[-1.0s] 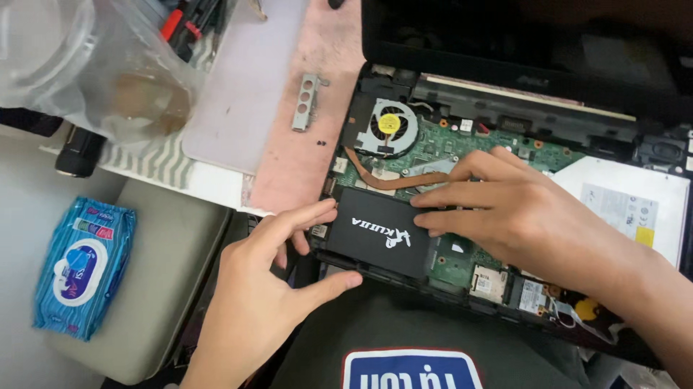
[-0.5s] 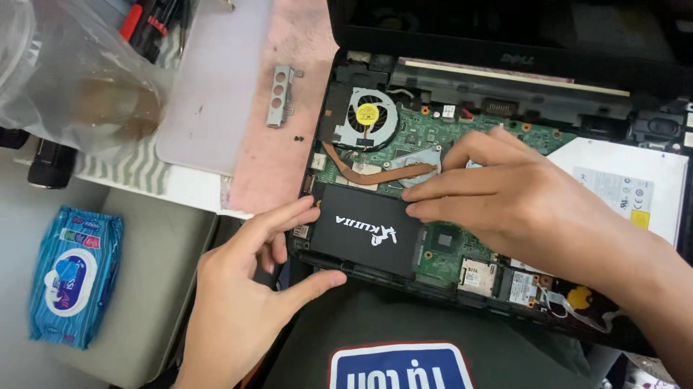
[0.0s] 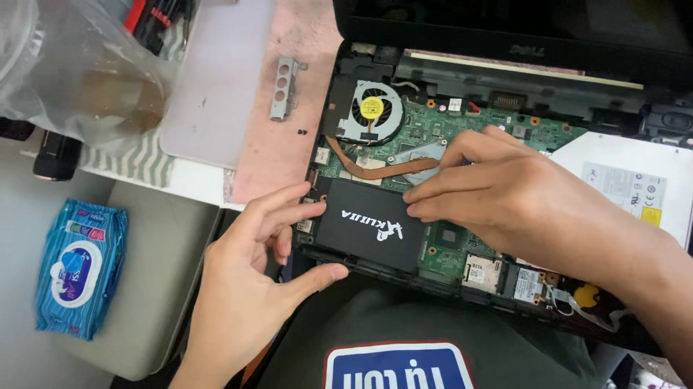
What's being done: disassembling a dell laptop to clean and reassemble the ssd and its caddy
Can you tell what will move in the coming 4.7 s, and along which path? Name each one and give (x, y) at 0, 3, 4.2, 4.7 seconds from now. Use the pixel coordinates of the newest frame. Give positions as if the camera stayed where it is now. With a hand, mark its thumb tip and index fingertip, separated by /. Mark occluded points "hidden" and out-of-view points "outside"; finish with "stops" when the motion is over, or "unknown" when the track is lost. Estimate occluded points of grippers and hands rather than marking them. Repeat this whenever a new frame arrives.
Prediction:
black 2.5-inch SSD: (370, 225) (367, 239) (377, 237) (353, 222)
left hand: (345, 267)/(309, 185) (332, 267)/(352, 218) (354, 280)/(400, 207) (335, 264)/(378, 184)
right hand: (441, 208)/(417, 213) outside (575, 246)/(583, 216) (573, 246)/(585, 214)

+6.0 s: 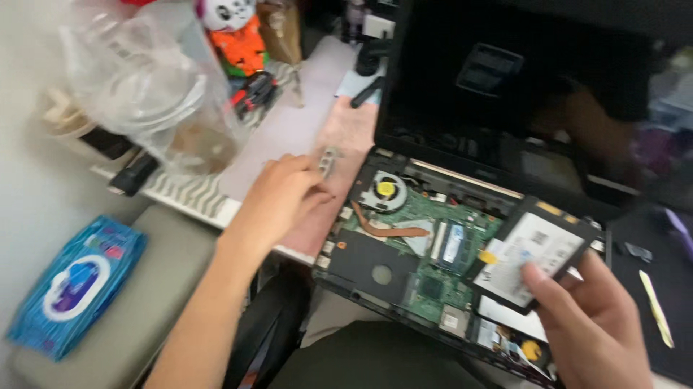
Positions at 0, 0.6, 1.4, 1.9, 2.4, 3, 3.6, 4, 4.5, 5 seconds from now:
black 2.5-inch SSD: (531, 257) (515, 282) (511, 283) (476, 294) (301, 272) (275, 236) (437, 222) (496, 228) (501, 230) (527, 240)
metal caddy bracket with holes: (327, 163) (327, 163) (327, 163) (327, 163) (322, 173) (343, 204) (459, 281) (490, 278) (497, 283) (498, 297)
left hand: (329, 202)/(327, 195) (473, 241)/(482, 237) (486, 248)/(489, 235) (450, 246)/(455, 239) (274, 234)/(278, 225) (234, 215)/(243, 207) (386, 198)/(388, 189) (452, 205)/(446, 195) (452, 212)/(448, 205) (506, 229)/(504, 224)
right hand: (530, 271)/(527, 235) (516, 293)/(506, 262) (505, 293)/(503, 251) (465, 314)/(486, 292) (322, 188)/(317, 159) (323, 231)/(336, 158) (445, 306)/(518, 254) (483, 299)/(568, 265) (489, 304)/(572, 270) (488, 307)/(546, 248)

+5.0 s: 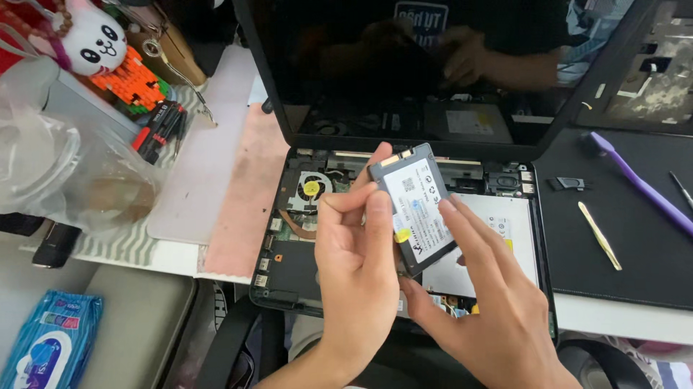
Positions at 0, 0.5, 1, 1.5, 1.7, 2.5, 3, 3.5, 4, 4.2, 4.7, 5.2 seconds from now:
black 2.5-inch SSD: (417, 207) (408, 229) (397, 237) (394, 240) (397, 238) (448, 222) (517, 225) (484, 261) (480, 253) (482, 258) (480, 239) (487, 230)
metal caddy bracket with holes: (431, 265) (419, 276) (403, 293) (409, 303) (410, 301) (451, 287) (433, 235) (409, 238) (395, 243) (406, 260) (398, 247) (380, 229)
left hand: (378, 206)/(382, 200) (403, 231)/(401, 229) (393, 251)/(392, 248) (355, 247)/(350, 243) (363, 246)/(360, 240) (420, 292)/(416, 274) (404, 252)/(396, 245) (401, 245)/(392, 233) (380, 260)/(375, 250) (387, 273)/(385, 258) (393, 246)/(385, 232) (376, 227)/(368, 218)
right hand: (411, 281)/(443, 209) (410, 303)/(425, 209) (402, 314)/(425, 237) (420, 278)/(417, 217) (424, 268)/(407, 219) (455, 263)/(428, 229) (465, 248)/(457, 225) (441, 267)/(456, 240) (497, 244)/(473, 234) (502, 233)/(472, 227) (527, 246)/(495, 194) (513, 219)/(521, 240)

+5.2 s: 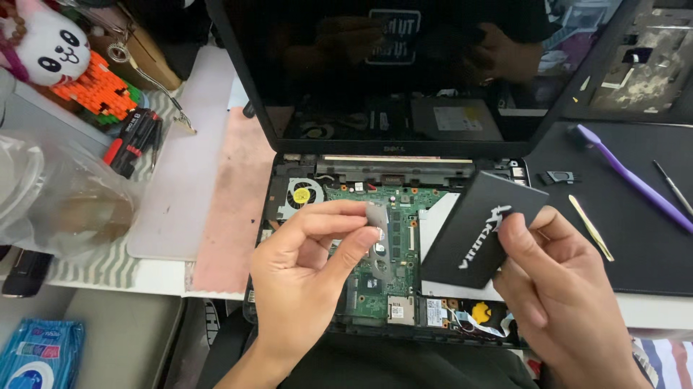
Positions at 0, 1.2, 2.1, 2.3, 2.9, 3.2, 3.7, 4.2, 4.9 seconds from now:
black 2.5-inch SSD: (484, 231) (461, 285) (472, 308) (473, 310) (479, 312) (489, 318) (493, 322) (493, 329) (470, 326)
metal caddy bracket with holes: (378, 240) (393, 256) (413, 303) (414, 304) (420, 303) (430, 307) (425, 306) (425, 318) (418, 308)
left hand: (373, 238)/(364, 229) (382, 269)/(369, 264) (391, 309)/(387, 301) (392, 310)/(385, 303) (395, 313)/(395, 306) (405, 317)/(402, 312) (411, 321)/(403, 305) (413, 331)/(405, 314) (405, 330)/(389, 315)
right hand: (510, 219)/(519, 241) (451, 297)/(458, 286) (430, 317)/(433, 291) (430, 319)/(433, 294) (416, 316)/(437, 291) (421, 308)/(444, 294) (431, 315)/(453, 302) (427, 326)/(447, 303) (493, 374)/(461, 324)

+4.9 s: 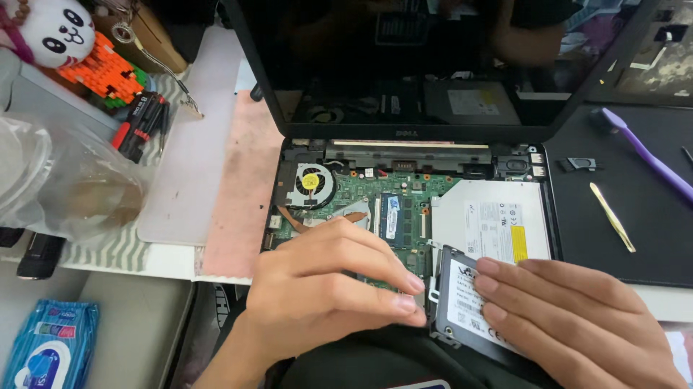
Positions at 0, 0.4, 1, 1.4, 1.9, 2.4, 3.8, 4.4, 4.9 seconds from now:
black 2.5-inch SSD: (493, 313) (499, 315) (526, 301) (512, 275) (486, 267) (511, 297) (511, 290) (489, 265) (489, 265)
metal caddy bracket with holes: (437, 294) (441, 293) (450, 285) (451, 261) (424, 261) (434, 306) (439, 303) (423, 255) (435, 260)
left hand: (426, 316)/(411, 301) (420, 285)/(421, 274) (428, 288)/(417, 280) (434, 275)/(426, 263) (419, 254)/(415, 242) (423, 297)/(421, 285) (427, 302)/(421, 285) (418, 250)/(414, 240) (425, 252)/(424, 246)
right hand: (518, 363)/(483, 311) (493, 359)/(484, 312) (473, 311)/(486, 278) (450, 276)/(474, 278) (445, 262)/(474, 277) (444, 312)/(464, 300) (453, 316)/(487, 312) (456, 252)/(478, 269) (449, 256)/(476, 256)

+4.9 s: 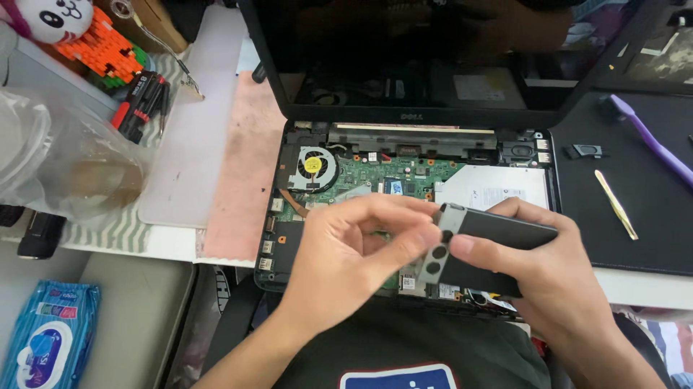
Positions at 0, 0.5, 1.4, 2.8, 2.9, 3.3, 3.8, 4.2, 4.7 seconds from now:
black 2.5-inch SSD: (493, 251) (507, 239) (509, 243) (488, 243) (485, 238) (486, 235) (480, 238) (473, 255) (489, 257)
metal caddy bracket with holes: (440, 244) (459, 231) (462, 233) (436, 219) (432, 208) (448, 214) (471, 239) (465, 262) (462, 264)
left hand: (430, 234)/(430, 228) (436, 246)/(435, 238) (438, 243)/(432, 232) (431, 264)/(437, 257) (423, 246)/(432, 243) (437, 259)/(439, 249) (408, 265)/(412, 251) (419, 280)/(428, 264) (421, 271)/(426, 255)
right hand: (453, 241)/(479, 242) (477, 230)/(506, 230) (480, 233)/(508, 236) (463, 220)/(476, 221) (472, 219)/(476, 219) (481, 227)/(476, 216) (492, 229)/(478, 196) (483, 261)/(470, 205) (479, 266)/(484, 212)

